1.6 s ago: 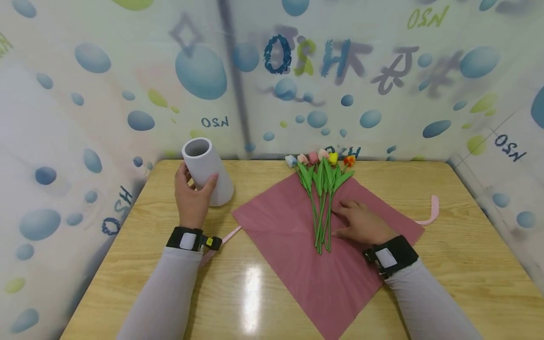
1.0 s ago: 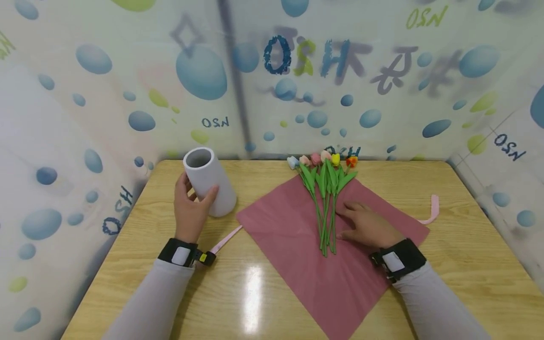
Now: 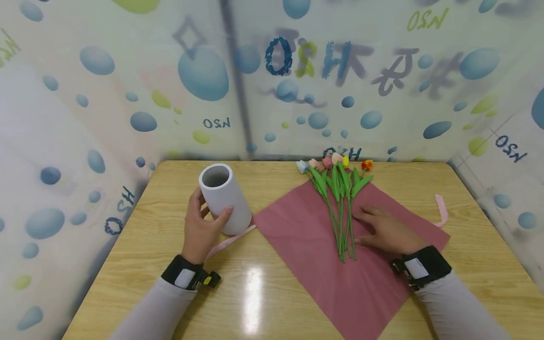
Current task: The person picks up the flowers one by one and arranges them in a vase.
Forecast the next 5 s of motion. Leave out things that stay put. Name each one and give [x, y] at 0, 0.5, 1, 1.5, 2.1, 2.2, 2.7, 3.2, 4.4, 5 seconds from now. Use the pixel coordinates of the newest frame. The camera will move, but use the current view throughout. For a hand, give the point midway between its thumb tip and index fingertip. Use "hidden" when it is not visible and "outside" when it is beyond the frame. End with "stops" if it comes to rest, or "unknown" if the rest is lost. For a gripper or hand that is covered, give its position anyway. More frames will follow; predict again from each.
white ceramic vase: [226, 199] [236, 208] [248, 219] [254, 223] stops
dark pink wrapping paper: [352, 246] [362, 246] stops
pink ribbon: [232, 241] [243, 248] [257, 269] [269, 273] stops
cream white tulip: [347, 203] [356, 203] [358, 203] [359, 202] [359, 202] [359, 202] [360, 202] [361, 202] [365, 188] [366, 184]
orange tulip: [351, 205] [361, 205] [362, 204] [364, 188] stops
left hand: [216, 196] [225, 203] [237, 215] [243, 219] stops
right hand: [349, 228] [358, 227] [359, 227] [361, 225] [355, 198] [355, 198] [355, 202] [356, 206] [360, 190] [363, 186]

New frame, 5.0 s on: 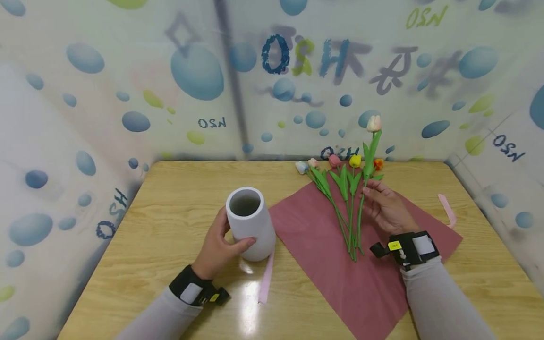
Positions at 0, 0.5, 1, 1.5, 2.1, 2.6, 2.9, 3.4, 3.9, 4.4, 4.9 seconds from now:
cream white tulip: [365, 184] [360, 184] [355, 180] [339, 166] [318, 146] [298, 146] [281, 146] [264, 151] [255, 154] [240, 186] [242, 186]
right hand: [362, 187] [357, 185] [350, 184] [330, 168] [310, 149] [283, 159] [263, 170] [252, 178] [247, 186] stops

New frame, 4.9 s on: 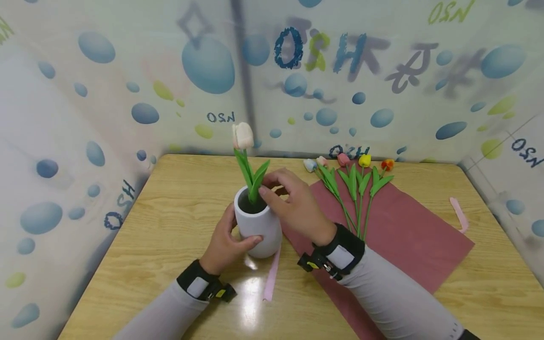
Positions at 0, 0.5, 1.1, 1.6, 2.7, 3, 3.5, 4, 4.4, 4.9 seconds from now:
pale pink tulip: [343, 205] [343, 205] [343, 205] [343, 205] [343, 203] [343, 202] [344, 199] [345, 186] [350, 178] [354, 177]
right hand: [256, 187] [304, 179] [337, 181] [336, 193] [337, 205] [337, 203] [340, 198] [339, 189] [341, 182] [345, 180]

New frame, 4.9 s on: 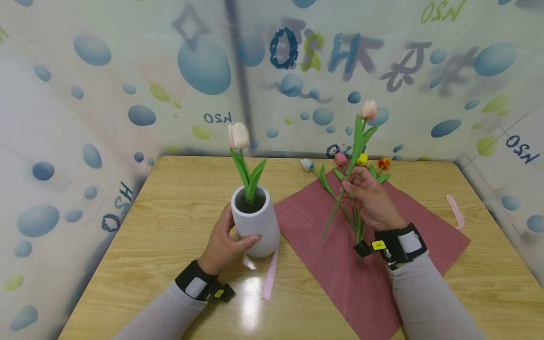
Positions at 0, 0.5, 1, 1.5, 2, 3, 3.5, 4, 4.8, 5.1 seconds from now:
pale pink tulip: [348, 175] [350, 174] [352, 165] [335, 153] [328, 139] [294, 143] [277, 151] [263, 161] [256, 186] [257, 187]
right hand: [341, 178] [339, 180] [340, 172] [323, 158] [316, 142] [277, 157] [262, 171] [257, 184] [257, 191] [258, 193]

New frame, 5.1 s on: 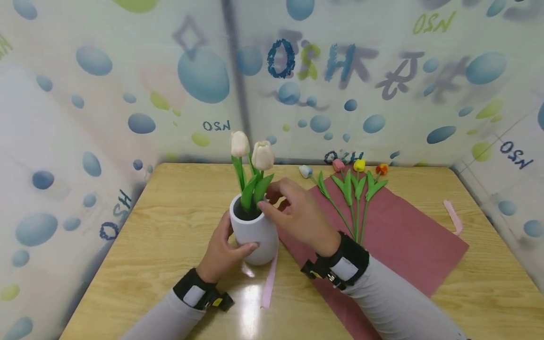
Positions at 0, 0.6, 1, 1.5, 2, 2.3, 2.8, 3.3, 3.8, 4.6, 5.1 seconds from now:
yellow tulip: [358, 208] [358, 208] [358, 208] [358, 208] [358, 208] [359, 207] [361, 209] [364, 210] [366, 203] [373, 188] [367, 177]
right hand: [257, 199] [295, 196] [334, 188] [356, 182] [356, 195] [353, 202] [353, 204] [354, 204] [356, 198] [363, 188] [356, 177]

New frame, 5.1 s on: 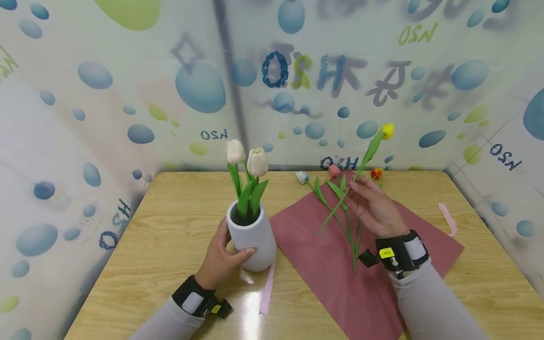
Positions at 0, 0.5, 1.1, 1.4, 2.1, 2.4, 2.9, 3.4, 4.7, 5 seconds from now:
yellow tulip: [354, 179] [335, 161] [319, 155] [304, 156] [289, 160] [284, 161] [269, 172] [269, 186] [266, 193] [266, 193]
right hand: [349, 181] [329, 165] [305, 165] [289, 173] [272, 181] [267, 182] [255, 196] [252, 196] [306, 197] [335, 192]

